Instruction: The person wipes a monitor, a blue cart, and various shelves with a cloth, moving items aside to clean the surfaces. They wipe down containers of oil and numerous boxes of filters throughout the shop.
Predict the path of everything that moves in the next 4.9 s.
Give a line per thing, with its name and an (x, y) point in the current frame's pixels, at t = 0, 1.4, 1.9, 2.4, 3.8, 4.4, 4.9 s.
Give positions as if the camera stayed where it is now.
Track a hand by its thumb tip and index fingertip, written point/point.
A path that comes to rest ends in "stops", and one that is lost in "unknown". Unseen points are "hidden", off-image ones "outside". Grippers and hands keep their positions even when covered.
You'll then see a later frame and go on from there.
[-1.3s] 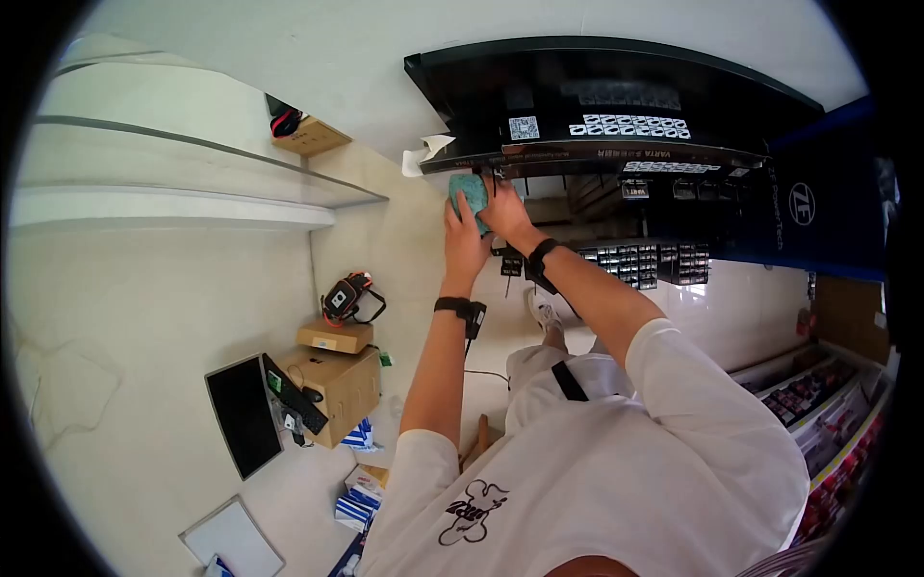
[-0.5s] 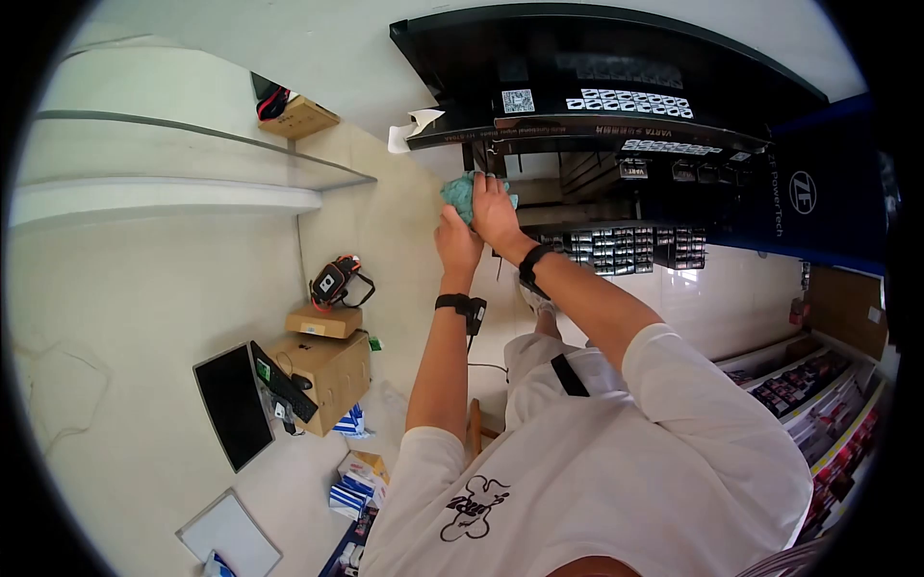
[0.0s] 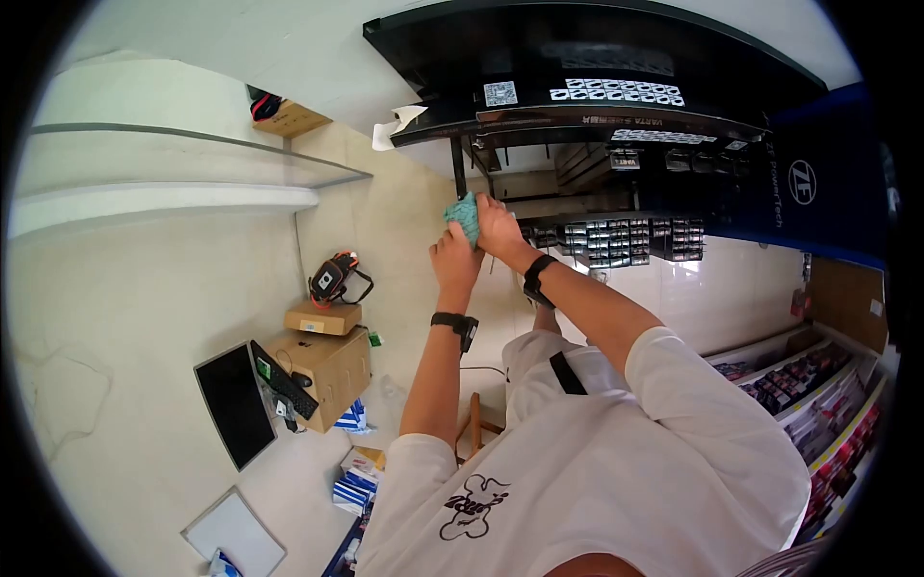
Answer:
teal cleaning cloth: (465, 216) (591, 211) (638, 211) (670, 211) (552, 160) (514, 53) (641, 49)
left hand: (475, 245)/(457, 231) (582, 239)/(585, 203) (587, 246)/(580, 214) (583, 247)/(580, 218) (484, 202)/(492, 179) (490, 138)/(491, 92) (566, 121)/(573, 76)
right hand: (483, 228)/(479, 197) (608, 207)/(611, 200) (656, 205)/(654, 194) (686, 203)/(685, 195) (581, 149)/(554, 123) (544, 48)/(507, 16) (658, 49)/(644, 17)

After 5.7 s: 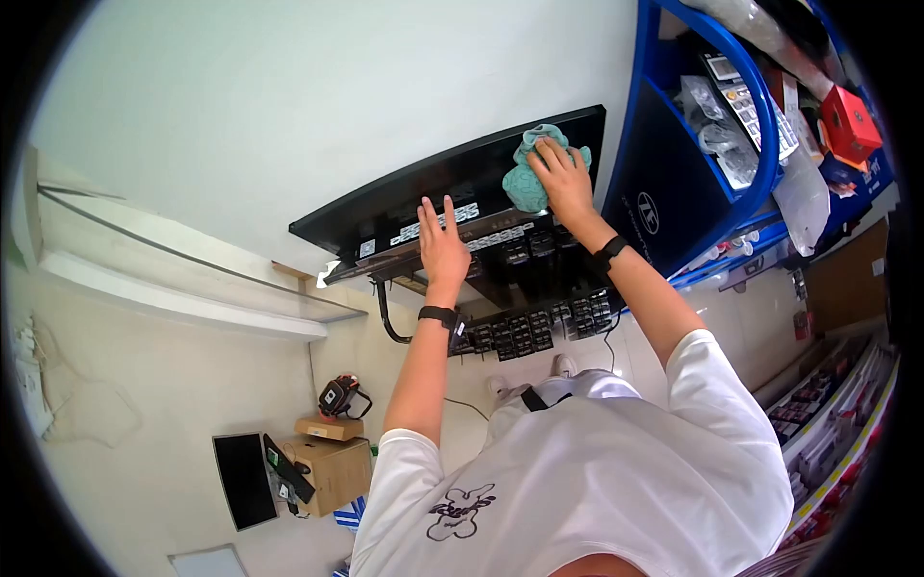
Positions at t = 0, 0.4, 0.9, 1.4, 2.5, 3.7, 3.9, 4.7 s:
teal cleaning cloth: (533, 175) (554, 201) (634, 233) (666, 228) (638, 336) (662, 290) (663, 291) (670, 290)
left hand: (448, 243)/(443, 197) (489, 252)/(487, 217) (588, 256)/(583, 221) (645, 272)/(645, 234) (629, 335)/(628, 314) (666, 329)/(671, 293) (663, 322)/(668, 286) (660, 315)/(671, 286)
right hand: (545, 175)/(531, 156) (568, 206)/(554, 190) (640, 237)/(634, 217) (658, 258)/(655, 236) (647, 325)/(646, 316) (654, 293)/(664, 289) (657, 294)/(666, 285) (667, 302)/(678, 282)

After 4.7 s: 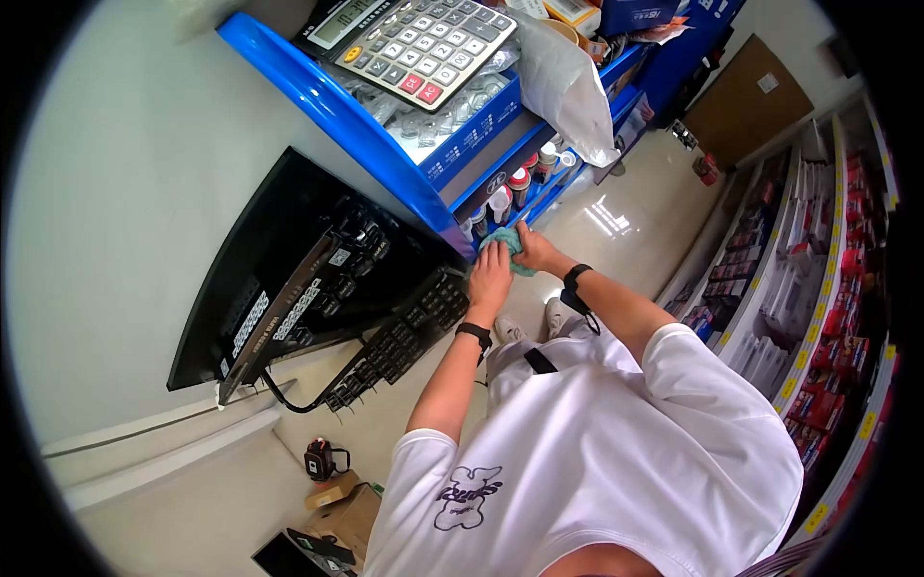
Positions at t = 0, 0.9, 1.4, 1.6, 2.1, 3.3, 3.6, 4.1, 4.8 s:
teal cleaning cloth: (507, 242) (564, 192) (585, 164) (583, 170) (583, 165) (628, 114) (624, 115) (618, 133) (584, 201)
left hand: (508, 273)/(502, 241) (548, 231)/(550, 209) (584, 219)/(594, 203) (583, 211)/(589, 190) (587, 200)/(593, 179) (628, 125)/(627, 106) (626, 126)/(625, 107) (625, 155)/(618, 135) (554, 212)/(535, 182)
right hand: (510, 255)/(515, 228) (576, 190)/(578, 170) (602, 169)/(589, 157) (595, 169)/(583, 159) (588, 155)/(578, 149) (632, 120)/(622, 100) (630, 124)/(620, 104) (627, 133)/(616, 119) (592, 193)/(575, 190)

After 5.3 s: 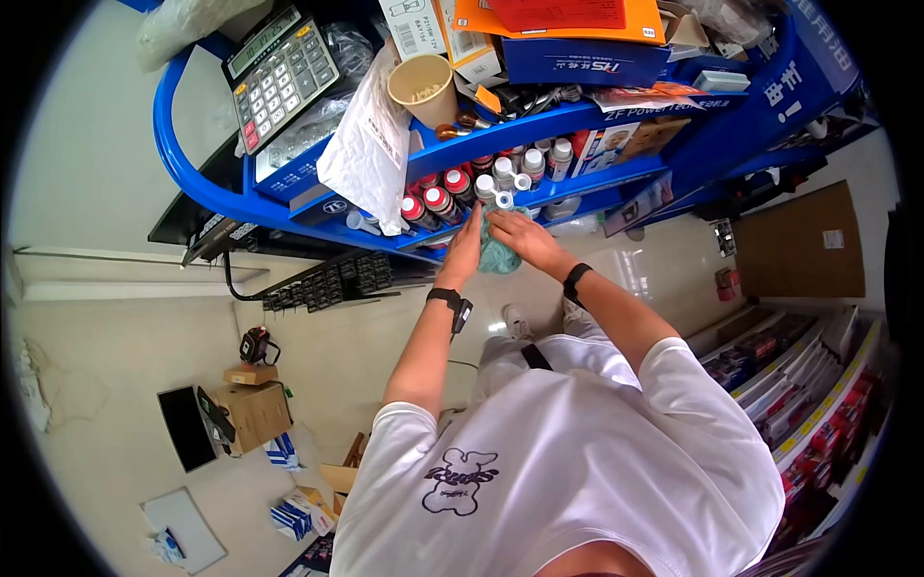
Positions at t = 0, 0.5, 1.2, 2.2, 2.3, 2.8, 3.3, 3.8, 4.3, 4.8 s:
teal cleaning cloth: (498, 248) (505, 247) (641, 258) (753, 356) (755, 368) (771, 415) (786, 458) (783, 468) (775, 460) (764, 469)
left hand: (471, 238)/(475, 200) (486, 238)/(486, 215) (598, 251)/(608, 239) (748, 320)/(751, 330) (748, 331)/(749, 340) (746, 366)/(744, 376) (774, 414)/(780, 424) (779, 444)/(790, 467) (771, 452)/(782, 474) (763, 456)/(772, 480)
right hand: (504, 240)/(491, 229) (515, 241)/(500, 227) (650, 267)/(649, 245) (749, 367)/(763, 358) (747, 379)/(759, 372) (758, 419)/(775, 418) (771, 468)/(786, 471) (768, 466)/(787, 477) (769, 466)/(786, 475) (756, 472)/(770, 482)

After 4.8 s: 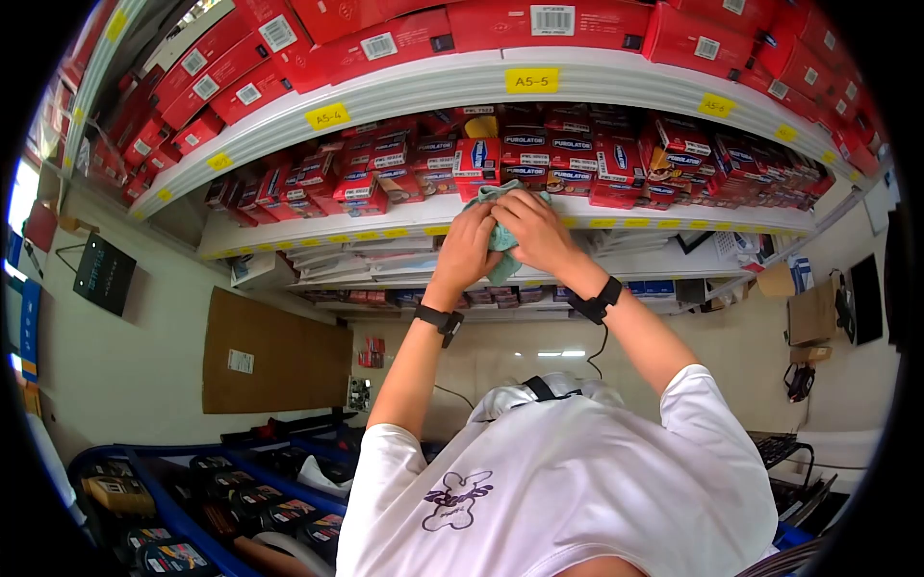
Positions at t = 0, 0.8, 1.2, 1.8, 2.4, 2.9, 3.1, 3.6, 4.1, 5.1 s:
teal cleaning cloth: (502, 235) (546, 221) (560, 224) (599, 226) (617, 239) (656, 237) (659, 239) (660, 241) (681, 235) (740, 241)
left hand: (492, 246)/(494, 213) (530, 237)/(543, 206) (551, 230)/(560, 197) (586, 243)/(601, 214) (600, 249)/(613, 216) (640, 244)/(660, 214) (643, 247)/(663, 216) (641, 252)/(662, 225) (663, 241)/(688, 221) (728, 250)/(748, 225)
right hand: (514, 237)/(498, 212) (558, 229)/(547, 199) (569, 227)/(565, 195) (613, 231)/(606, 206) (632, 235)/(625, 213) (665, 240)/(665, 213) (666, 240)/(669, 212) (666, 248)/(668, 219) (686, 240)/(689, 204) (742, 242)/(749, 214)

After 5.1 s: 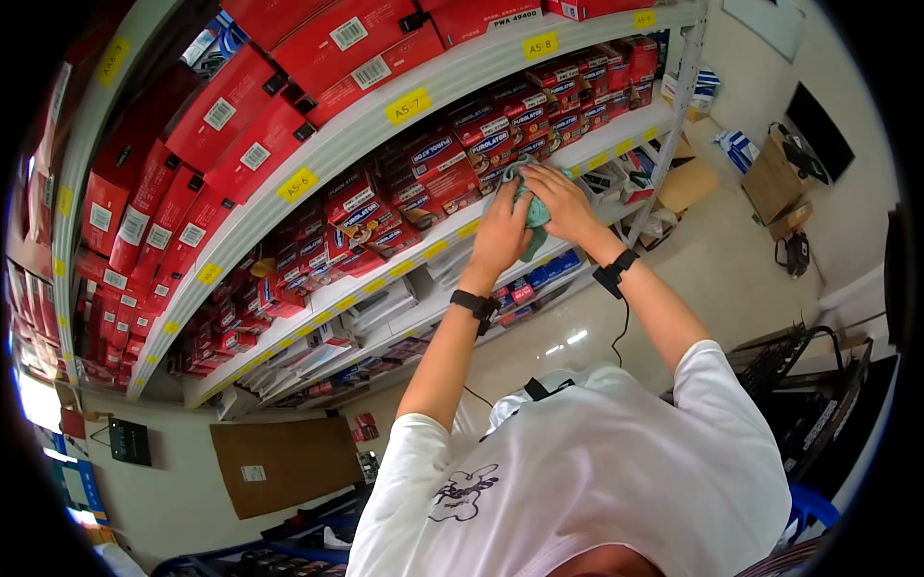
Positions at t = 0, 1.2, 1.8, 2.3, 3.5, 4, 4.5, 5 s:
teal cleaning cloth: (533, 211) (462, 252) (501, 228) (563, 192) (656, 139) (655, 133) (638, 136) (637, 140)
left hand: (525, 228)/(528, 190) (460, 263)/(447, 229) (500, 240)/(491, 204) (559, 201)/(556, 166) (648, 149)/(655, 120) (651, 143)/(651, 111) (636, 140)/(635, 109) (628, 152)/(631, 117)
right hand: (543, 207)/(523, 178) (468, 250)/(445, 225) (501, 227)/(487, 199) (559, 188)/(553, 160) (659, 143)/(654, 117) (659, 135)/(650, 108) (641, 135)/(624, 109) (642, 139)/(628, 113)

